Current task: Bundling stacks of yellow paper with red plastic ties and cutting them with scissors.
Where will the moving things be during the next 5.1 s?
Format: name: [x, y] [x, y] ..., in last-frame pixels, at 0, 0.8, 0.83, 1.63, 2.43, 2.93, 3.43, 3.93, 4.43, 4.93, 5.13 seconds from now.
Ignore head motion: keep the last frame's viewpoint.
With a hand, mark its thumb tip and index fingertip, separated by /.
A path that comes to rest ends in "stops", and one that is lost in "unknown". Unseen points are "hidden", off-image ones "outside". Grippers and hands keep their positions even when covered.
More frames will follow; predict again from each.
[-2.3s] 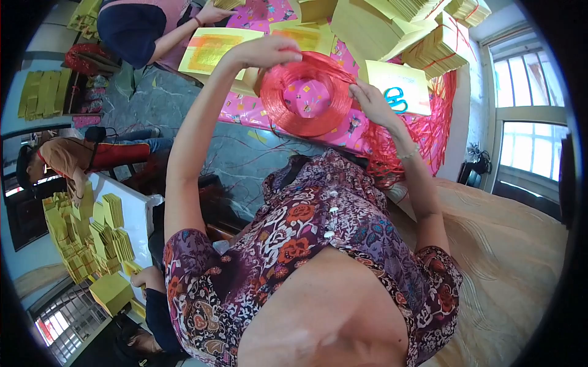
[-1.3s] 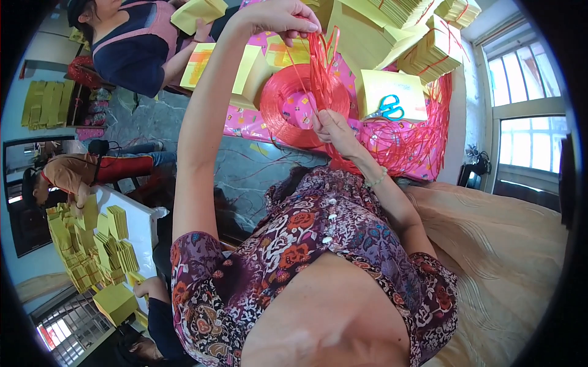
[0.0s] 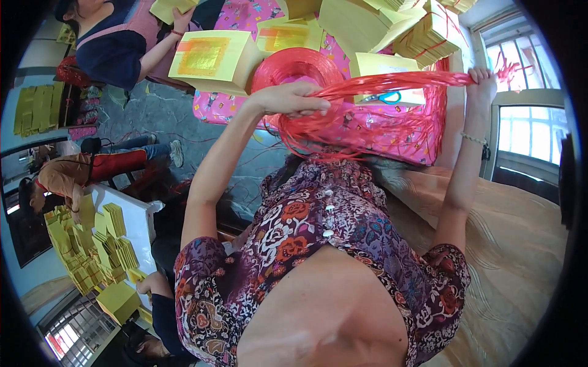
bunch of red plastic tie strands: [335, 95] [338, 114] [339, 113] [394, 90] [335, 79] [316, 89] [321, 94] [321, 99] [356, 81] [364, 84] [367, 110]
left hand: [331, 107]/[324, 116] [308, 116]/[295, 121] [316, 113]/[302, 117] [288, 105]/[288, 114] [284, 88]/[277, 88] [321, 27]/[317, 25] [326, 14]/[322, 17] [330, 7]/[323, 14] [299, 44]/[297, 51] [297, 39]/[304, 38] [322, 41]/[324, 21]
right hand: [491, 70]/[487, 75] [414, 95]/[422, 86] [398, 86]/[403, 69] [454, 99]/[452, 100] [331, 84]/[335, 80] [306, 67]/[301, 75] [315, 69]/[307, 77] [318, 71]/[313, 88] [350, 79]/[350, 89] [357, 79]/[357, 92] [383, 49]/[376, 63]

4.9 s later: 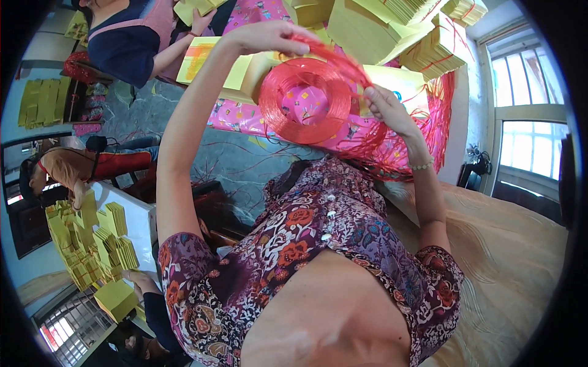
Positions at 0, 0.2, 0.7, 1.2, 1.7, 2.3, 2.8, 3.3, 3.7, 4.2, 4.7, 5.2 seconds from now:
bunch of red plastic tie strands: [372, 99] [373, 125] [369, 107] [373, 133] [332, 140] [350, 99] [385, 108] [376, 143] [375, 125] [315, 120] [313, 127] [371, 109]
left hand: [308, 51]/[315, 49] [333, 54]/[335, 33] [359, 119]/[344, 126] [286, 136]/[273, 142] [280, 125]/[271, 136] [336, 106]/[317, 114] [298, 104]/[287, 113] [327, 99]/[317, 105] [294, 68]/[288, 71] [359, 47]/[360, 46] [392, 53]/[390, 54] [318, 68]/[322, 68]
right hand: [365, 93]/[365, 106] [392, 65]/[385, 79] [495, 87]/[489, 92] [494, 146]/[493, 149] [441, 140]/[450, 147] [359, 105]/[358, 103] [438, 124]/[438, 133] [330, 103]/[334, 99] [355, 91]/[351, 91] [302, 82]/[292, 88] [310, 76]/[299, 86] [373, 110]/[372, 124]

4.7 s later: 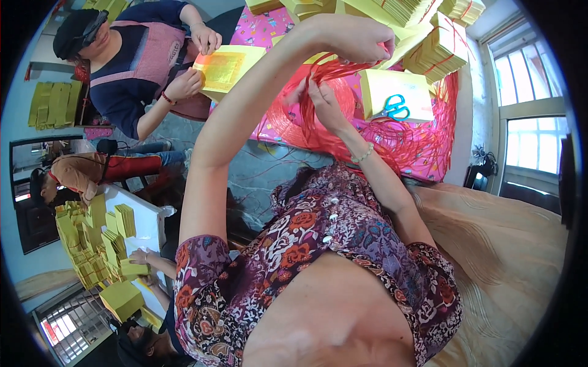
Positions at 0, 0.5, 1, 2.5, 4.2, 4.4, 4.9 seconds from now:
bunch of red plastic tie strands: [314, 128] [371, 110] [380, 116] [351, 137] [372, 95] [373, 93] [325, 128]
left hand: [386, 53]/[385, 55] [317, 71]/[322, 72] [314, 81]/[320, 81] [319, 136]/[302, 141] [300, 104]/[294, 109] [285, 84]/[283, 88] [337, 18]/[337, 22]
right hand: [312, 80]/[302, 90] [374, 112]/[374, 126] [377, 122]/[381, 134] [414, 122]/[426, 115] [374, 102]/[374, 102] [374, 98]/[373, 102] [308, 94]/[303, 102]

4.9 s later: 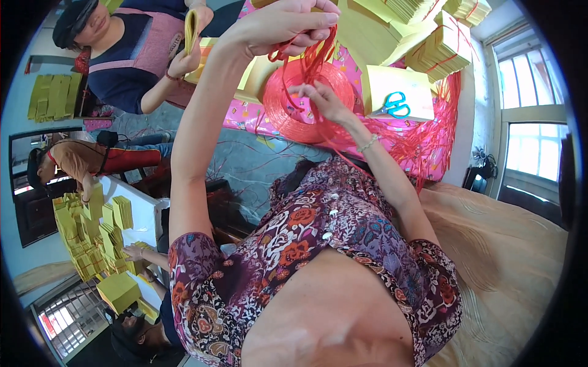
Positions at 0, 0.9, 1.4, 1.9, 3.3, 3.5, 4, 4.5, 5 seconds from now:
bunch of red plastic tie strands: [322, 124] [369, 99] [380, 106] [385, 105] [340, 128] [343, 115] [395, 90] [367, 111] [377, 126]
left hand: [335, 12]/[335, 17] [279, 100]/[262, 108] [284, 90]/[287, 90] [277, 80]/[286, 67] [312, 132]/[299, 136] [333, 121]/[322, 124] [295, 102]/[284, 108] [315, 100]/[305, 104] [306, 83]/[291, 85]
right hand: [306, 89]/[301, 97] [378, 105]/[384, 120] [393, 115]/[400, 130] [396, 114]/[401, 128] [418, 111]/[431, 104] [343, 116]/[343, 95] [454, 103]/[452, 108] [378, 105]/[388, 69] [335, 95]/[337, 95]

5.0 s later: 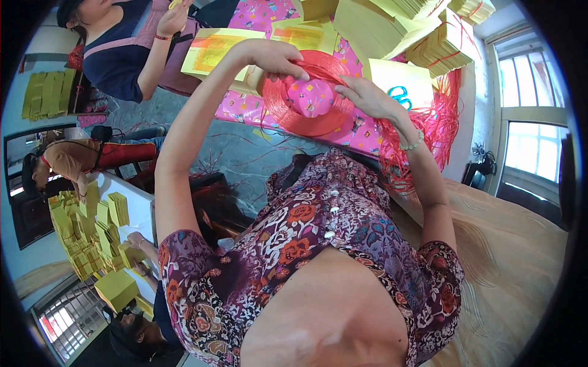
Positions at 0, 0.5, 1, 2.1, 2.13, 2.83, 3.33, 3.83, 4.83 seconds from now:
bunch of red plastic tie strands: [381, 121] [339, 99] [352, 114] [368, 97] [368, 97] [372, 101] [367, 108] [351, 127] [387, 88]
left hand: [309, 76]/[293, 77] [345, 14]/[345, 25] outside/[350, 10] [337, 103]/[336, 109] [337, 103]/[336, 110] [354, 91]/[365, 79] [351, 124]/[337, 133] [282, 132]/[268, 143] [311, 110]/[296, 117]
right hand: [338, 89]/[340, 89] [335, 64]/[322, 71] [365, 61]/[354, 77] [405, 47]/[391, 51] [405, 47]/[391, 51] [418, 36]/[403, 46] [506, 71]/[504, 78] [482, 130]/[474, 131] [440, 97]/[437, 98]

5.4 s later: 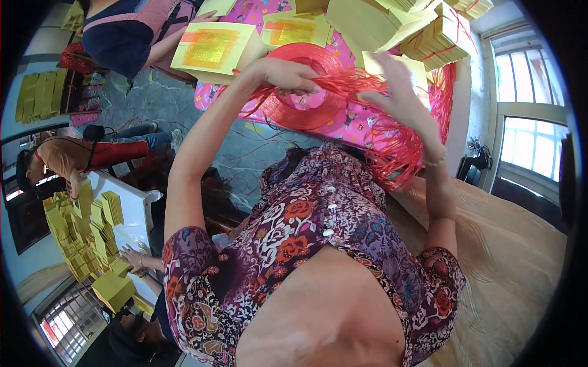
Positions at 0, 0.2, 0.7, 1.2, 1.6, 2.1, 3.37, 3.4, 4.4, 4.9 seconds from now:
bunch of red plastic tie strands: [360, 87] [386, 114] [354, 89] [345, 114] [370, 83] [368, 97] [327, 111] [324, 113] [367, 74] [354, 94]
left hand: [321, 90]/[307, 94] [329, 90]/[319, 92] [316, 50]/[310, 52] [365, 27]/[360, 31] [322, 74]/[310, 80] [311, 98]/[290, 95] [277, 126]/[264, 134] [272, 126]/[260, 135] [311, 99]/[293, 105] [316, 99]/[305, 105]
right hand: [364, 95]/[376, 54] [328, 94]/[335, 77] [337, 77]/[333, 81] [334, 83]/[330, 99] [374, 89]/[381, 103] [369, 104]/[379, 117] [471, 109]/[473, 112] [465, 107]/[469, 111] [423, 83]/[421, 72] [382, 88]/[393, 54]

